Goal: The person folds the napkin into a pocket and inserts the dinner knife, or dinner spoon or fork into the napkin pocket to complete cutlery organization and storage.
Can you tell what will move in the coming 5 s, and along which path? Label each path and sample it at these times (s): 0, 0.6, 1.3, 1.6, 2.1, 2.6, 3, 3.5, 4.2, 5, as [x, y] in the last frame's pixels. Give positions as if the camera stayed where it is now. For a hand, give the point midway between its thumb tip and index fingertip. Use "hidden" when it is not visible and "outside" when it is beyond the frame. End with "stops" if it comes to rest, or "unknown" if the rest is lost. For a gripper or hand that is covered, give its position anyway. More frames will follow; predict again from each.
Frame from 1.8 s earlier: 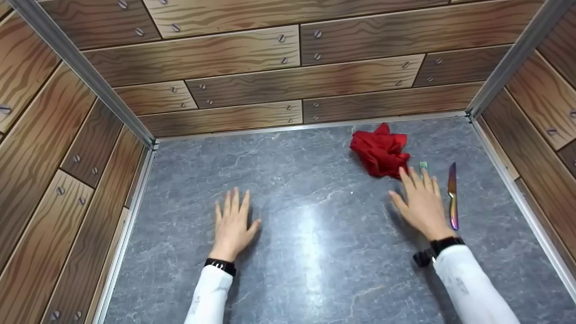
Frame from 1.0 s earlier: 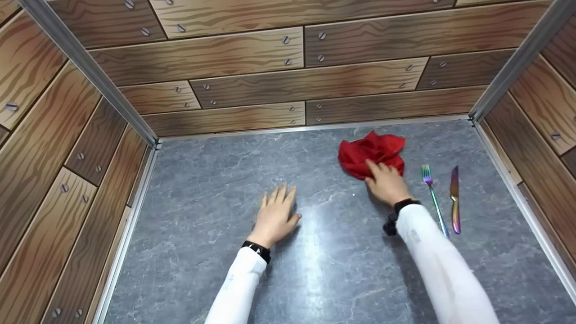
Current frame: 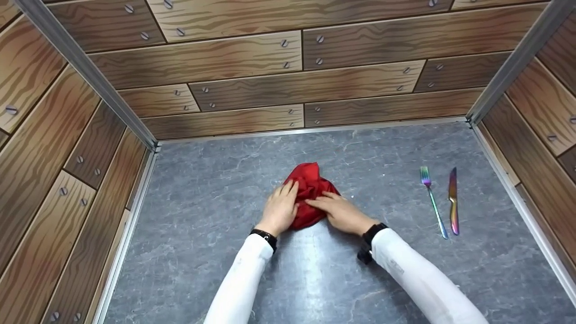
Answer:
red cloth napkin: [309, 193] [305, 196] [307, 195] [312, 200] [310, 201] [307, 204] [308, 204] [309, 203] [318, 196] [314, 198]
left hand: [307, 196] [291, 201] [284, 199] [286, 191] [265, 183] [254, 196] [263, 195] [266, 202] [264, 185] [261, 189]
right hand: [324, 208] [338, 201] [348, 188] [354, 181] [360, 192] [371, 193] [384, 207] [380, 196] [383, 174] [375, 194]

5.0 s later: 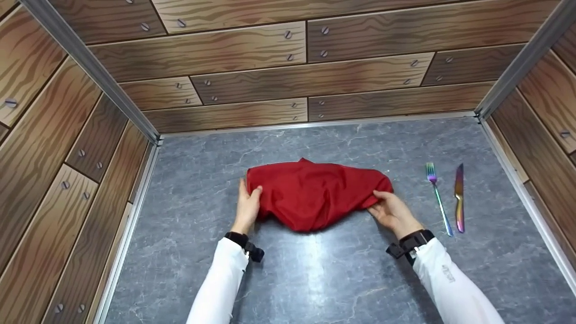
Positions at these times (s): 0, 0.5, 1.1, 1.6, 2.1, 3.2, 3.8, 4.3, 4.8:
red cloth napkin: [317, 193] [324, 207] [322, 212] [324, 204] [321, 183] [327, 190] [325, 185] [323, 189] [322, 197]
left hand: [264, 184] [279, 196] [282, 195] [266, 188] [243, 161] [267, 216] [262, 196] [250, 192] [253, 211]
right hand: [379, 190] [389, 176] [391, 194] [402, 178] [407, 169] [405, 211] [407, 186] [412, 173] [418, 195]

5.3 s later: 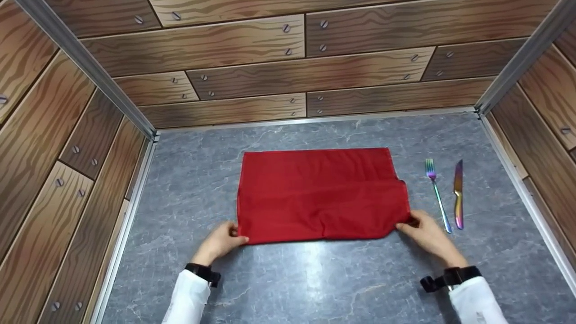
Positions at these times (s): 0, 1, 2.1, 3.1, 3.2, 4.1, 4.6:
red cloth napkin: [320, 196] [319, 184] [318, 205] [318, 199] stops
left hand: [254, 239] [247, 193] [274, 213] [291, 231] [295, 238] [288, 229] [282, 216]
right hand: [404, 224] [406, 177] [385, 202] [420, 208] [419, 214] [404, 217] [386, 217]

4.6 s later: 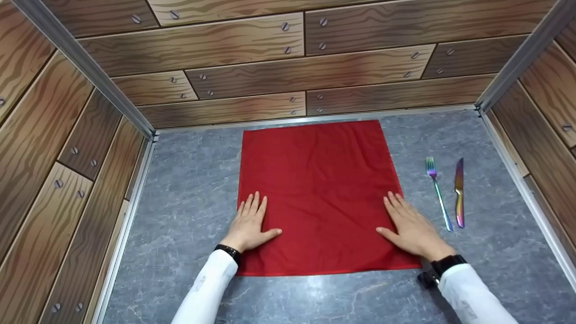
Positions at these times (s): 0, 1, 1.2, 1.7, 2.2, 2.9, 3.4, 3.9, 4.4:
left hand: [283, 216] [289, 193] [289, 194] [289, 194] [283, 211] [276, 215] [260, 162] stops
right hand: [386, 216] [372, 185] [373, 186] unknown

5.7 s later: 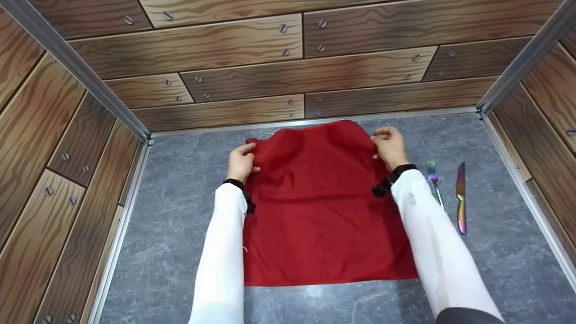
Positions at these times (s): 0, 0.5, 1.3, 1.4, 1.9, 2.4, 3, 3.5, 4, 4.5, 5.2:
red cloth napkin: [322, 203] [321, 204] [321, 205] [322, 205] [322, 203] [323, 196] [319, 184] [321, 193] [322, 201] [324, 207] [324, 209]
left hand: [263, 155] [260, 145] [255, 143] [253, 143] [252, 142] [248, 135] [241, 127] [241, 150] [244, 186] [248, 228] [253, 252]
right hand: [378, 141] [384, 137] [387, 136] [389, 135] [394, 129] [396, 122] [398, 116] [406, 137] [416, 169] [422, 206] [418, 236]

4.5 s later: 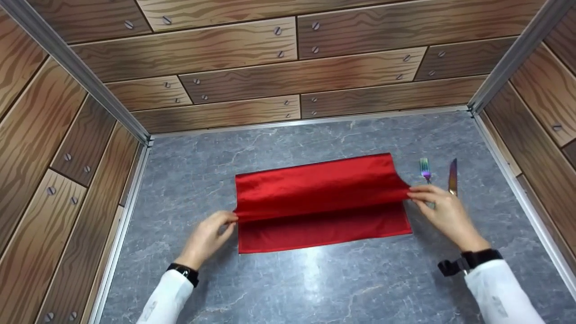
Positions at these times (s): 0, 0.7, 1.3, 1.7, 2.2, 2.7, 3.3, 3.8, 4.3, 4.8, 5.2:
left hand: [246, 224] [251, 248] [255, 249] [255, 250] [254, 249] [251, 247] [247, 246] [246, 246] [278, 205] [317, 185] [321, 185]
right hand: [415, 201] [412, 231] [411, 231] [409, 232] [411, 234] [409, 236] [407, 237] [408, 237] [377, 198] [325, 186] [323, 185]

